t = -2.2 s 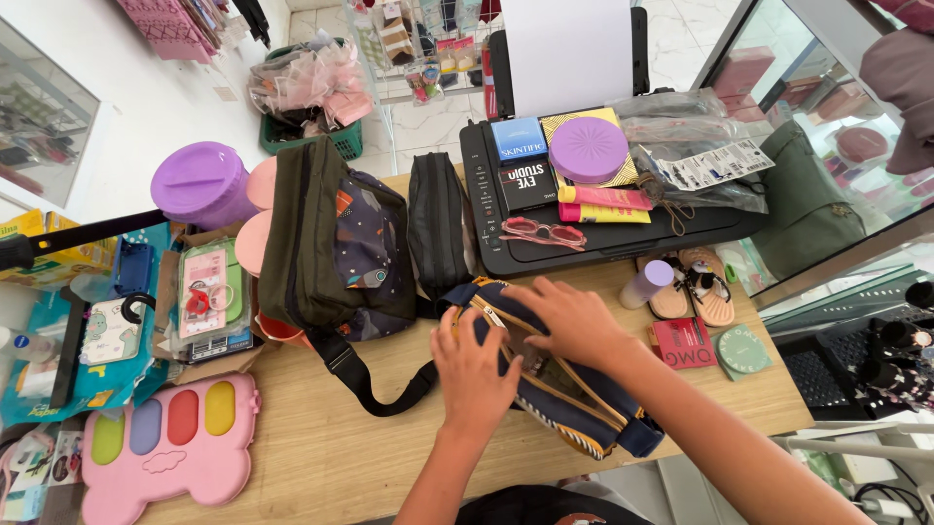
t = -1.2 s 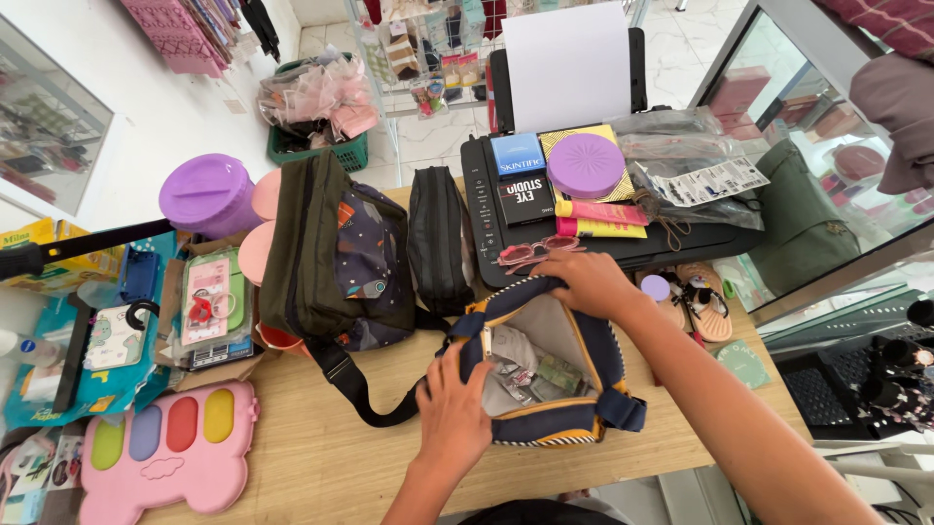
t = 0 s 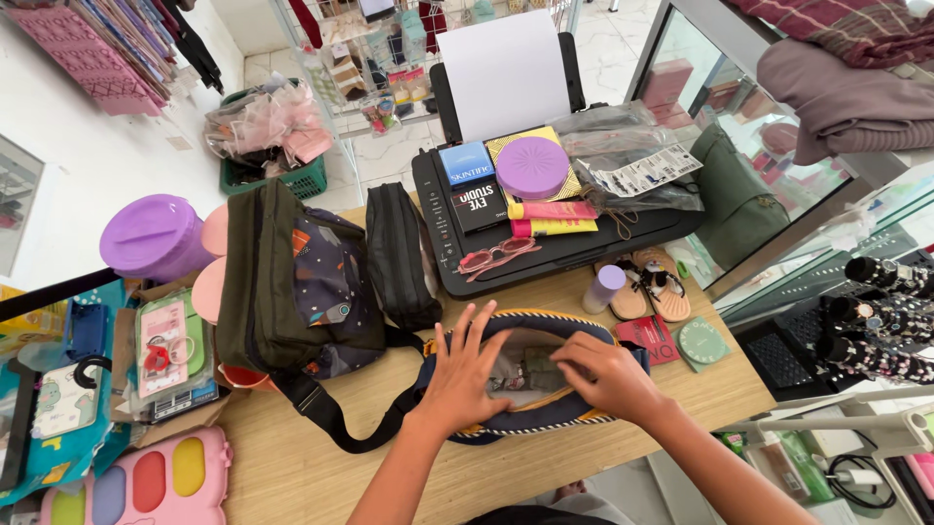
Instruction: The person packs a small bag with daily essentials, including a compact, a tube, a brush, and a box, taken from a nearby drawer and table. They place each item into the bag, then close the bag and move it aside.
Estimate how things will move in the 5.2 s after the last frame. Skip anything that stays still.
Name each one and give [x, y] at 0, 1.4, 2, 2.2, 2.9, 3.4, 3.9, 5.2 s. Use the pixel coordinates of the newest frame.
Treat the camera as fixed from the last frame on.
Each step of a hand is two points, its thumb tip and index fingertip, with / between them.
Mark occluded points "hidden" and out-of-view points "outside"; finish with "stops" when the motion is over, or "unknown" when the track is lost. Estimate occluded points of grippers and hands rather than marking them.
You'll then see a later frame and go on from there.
navy bag with yellow trim: [522, 375] [526, 375] [522, 385] [520, 384] [514, 382] [519, 382] [518, 382] [478, 350]
pinkish-red OMG box: [647, 340] [644, 306] [527, 394] [517, 382] [479, 386] [478, 383] [480, 370] hidden
left hand: [509, 409]/[507, 333] [519, 418]/[505, 325] [490, 422]/[498, 339] [484, 423]/[493, 341] [479, 420]/[489, 328] [478, 415]/[491, 333] [479, 409]/[490, 332] [809, 407]/[857, 375]
right hand: [563, 368]/[556, 358] [633, 352]/[645, 278] [552, 429]/[525, 357] [543, 410]/[522, 344] [482, 398]/[479, 365] [484, 402]/[478, 358] [491, 371]/[480, 355] [836, 407]/[832, 387]

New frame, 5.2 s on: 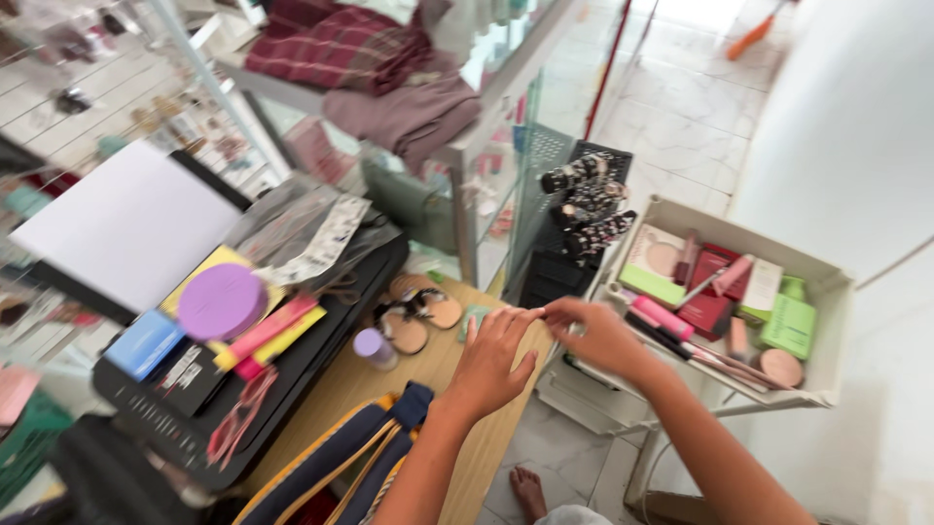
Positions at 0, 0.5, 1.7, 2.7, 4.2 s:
peach compact powder box: [658, 255] [658, 255] [660, 248] [664, 245] [411, 334]
left hand: [532, 356]/[539, 311] [582, 336]/[591, 303] [592, 327]/[600, 307] [587, 340]/[595, 318] [386, 434]/[391, 415]
right hand: [557, 330]/[548, 316] [660, 257]/[670, 235] [697, 259]/[686, 234] [674, 280]/[690, 223] [444, 327]/[427, 294]

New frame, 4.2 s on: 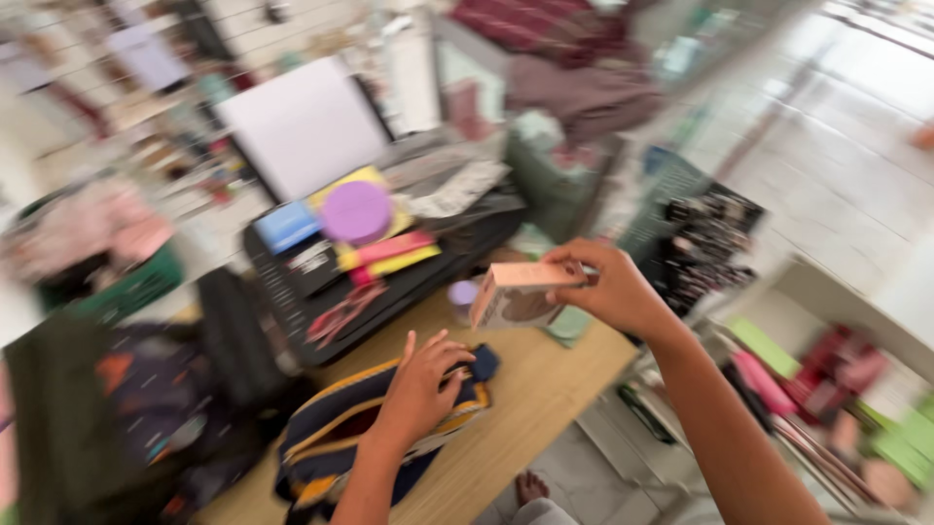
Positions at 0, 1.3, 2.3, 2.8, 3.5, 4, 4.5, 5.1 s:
navy bag with yellow trim: [376, 430] [441, 409] [443, 409] [438, 413] [418, 389] stops
peach compact powder box: [522, 295] [424, 417] [420, 416] [413, 416] hidden hidden hidden hidden
left hand: [460, 377]/[469, 363] [408, 484]/[372, 383] [408, 482]/[371, 378] [406, 475]/[372, 381] [479, 411]/[469, 358] [606, 398]/[618, 341] [723, 391]/[753, 337] [796, 363]/[821, 318]
right hand: [552, 300]/[546, 266] [443, 406]/[436, 389] [437, 424]/[434, 408] [426, 435]/[412, 426] [511, 401]/[512, 372] [648, 400]/[662, 374] [786, 418]/[798, 402] [866, 376]/[886, 373]

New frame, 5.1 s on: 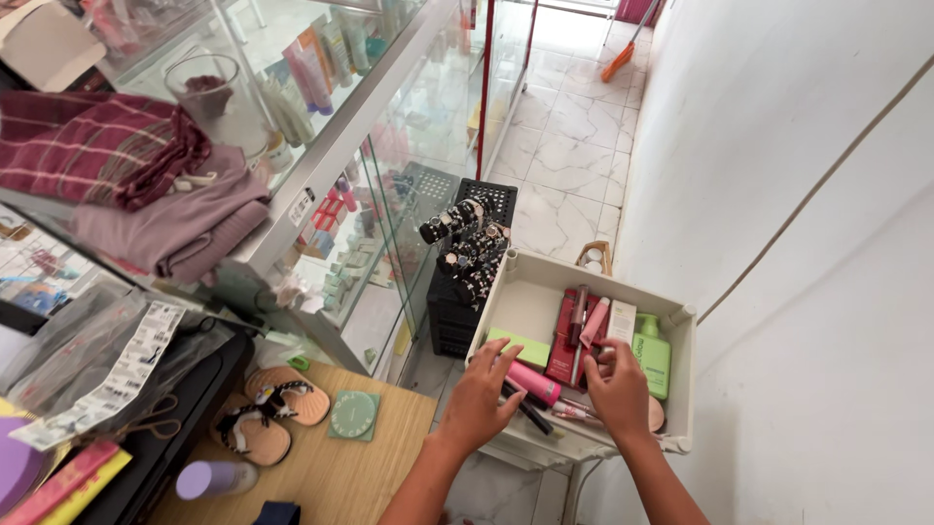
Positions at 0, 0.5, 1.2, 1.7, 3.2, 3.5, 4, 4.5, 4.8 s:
pink tube with thin brush: [594, 322] hidden hidden [593, 297] [509, 328] stops
mauve lip gloss tube: [578, 311] [578, 311] [578, 311] [581, 297] [496, 318] stops
left hand: [521, 395]/[518, 346] [514, 361]/[515, 323] [513, 347]/[516, 315] [514, 337]/[516, 308] [505, 312]/[519, 315] [502, 314]/[515, 316] stops
right hand: [587, 358]/[601, 346] [563, 315]/[602, 296] [568, 320]/[600, 302] [569, 311]/[597, 303] [565, 377]/[575, 331] [562, 379]/[575, 331] [568, 380]/[577, 335] [566, 373]/[576, 330] [575, 365]/[584, 318]

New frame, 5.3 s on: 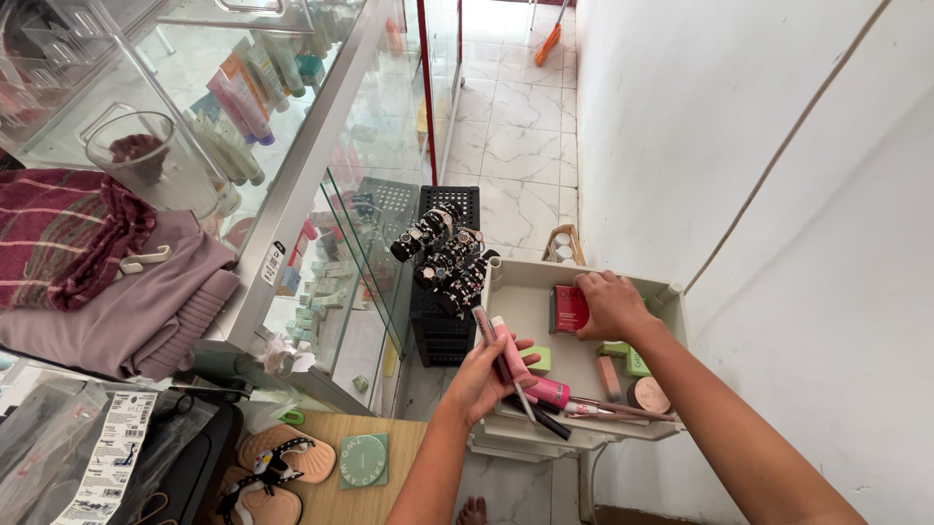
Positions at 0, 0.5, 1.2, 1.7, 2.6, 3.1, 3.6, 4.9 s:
stack of dark red OMG boxes: [572, 309] [574, 308] [577, 307] [581, 301] [582, 293] [531, 330] [446, 377] outside
pink tube with thin brush: [509, 351] [509, 351] [510, 353] [512, 352] [509, 350] [464, 381] [349, 516] outside
mauve lip gloss tube: [487, 332] [486, 333] [487, 332] [490, 335] [486, 333] [436, 368] [308, 514] outside
left hand: [501, 335]/[513, 333] [498, 336]/[511, 336] [499, 335]/[513, 335] [503, 336]/[515, 332] [496, 334]/[507, 334] [466, 377]/[467, 364] [352, 513]/[347, 494] outside
right hand: [582, 336]/[580, 283] [578, 309]/[600, 278] [604, 298]/[577, 310] [612, 297]/[586, 306] [589, 290]/[585, 300] [554, 325]/[547, 329] [456, 374]/[454, 379] outside

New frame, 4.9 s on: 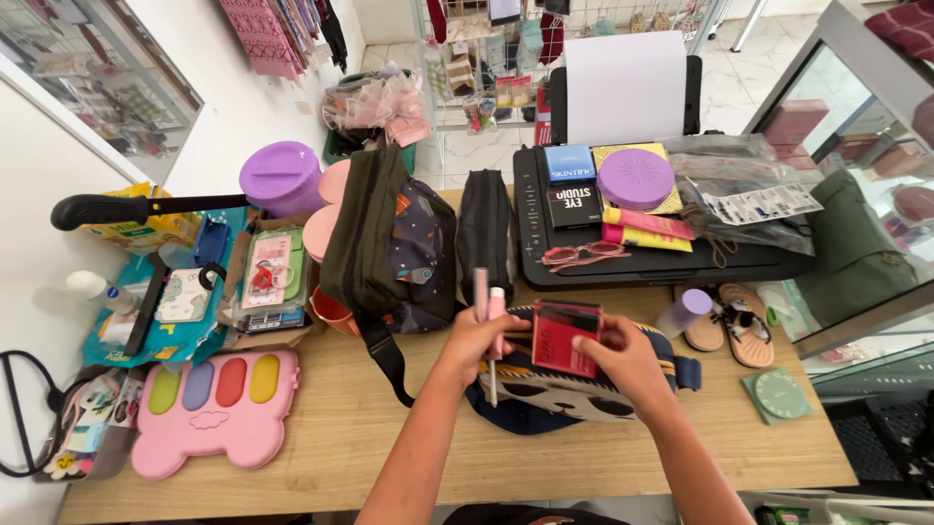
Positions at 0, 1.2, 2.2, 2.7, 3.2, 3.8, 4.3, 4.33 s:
navy bag with yellow trim: [576, 382] [570, 368] [565, 376] [565, 376] [565, 376] [568, 363] stops
stack of dark red OMG boxes: [565, 338] [536, 365] hidden hidden hidden hidden hidden hidden
pink tube with thin brush: [496, 321] [509, 333] [532, 323] [586, 307] [643, 316] [613, 346] [597, 354] [596, 354]
mauve lip gloss tube: [480, 296] [505, 307] [519, 292] [561, 283] [597, 305] [592, 300] [559, 312] [560, 313]
left hand: [513, 318]/[511, 319] [527, 341]/[533, 327] [548, 316]/[560, 318] [588, 302]/[602, 291] [609, 333]/[616, 330] [593, 335]/[607, 329] [537, 339]/[555, 335] [535, 339]/[549, 337]
right hand: [580, 339]/[588, 327] [539, 347]/[538, 340] [558, 327]/[539, 333] [582, 320]/[574, 317] [629, 328]/[624, 319] [613, 374]/[607, 362] [617, 363]/[615, 360] [614, 363]/[614, 359]

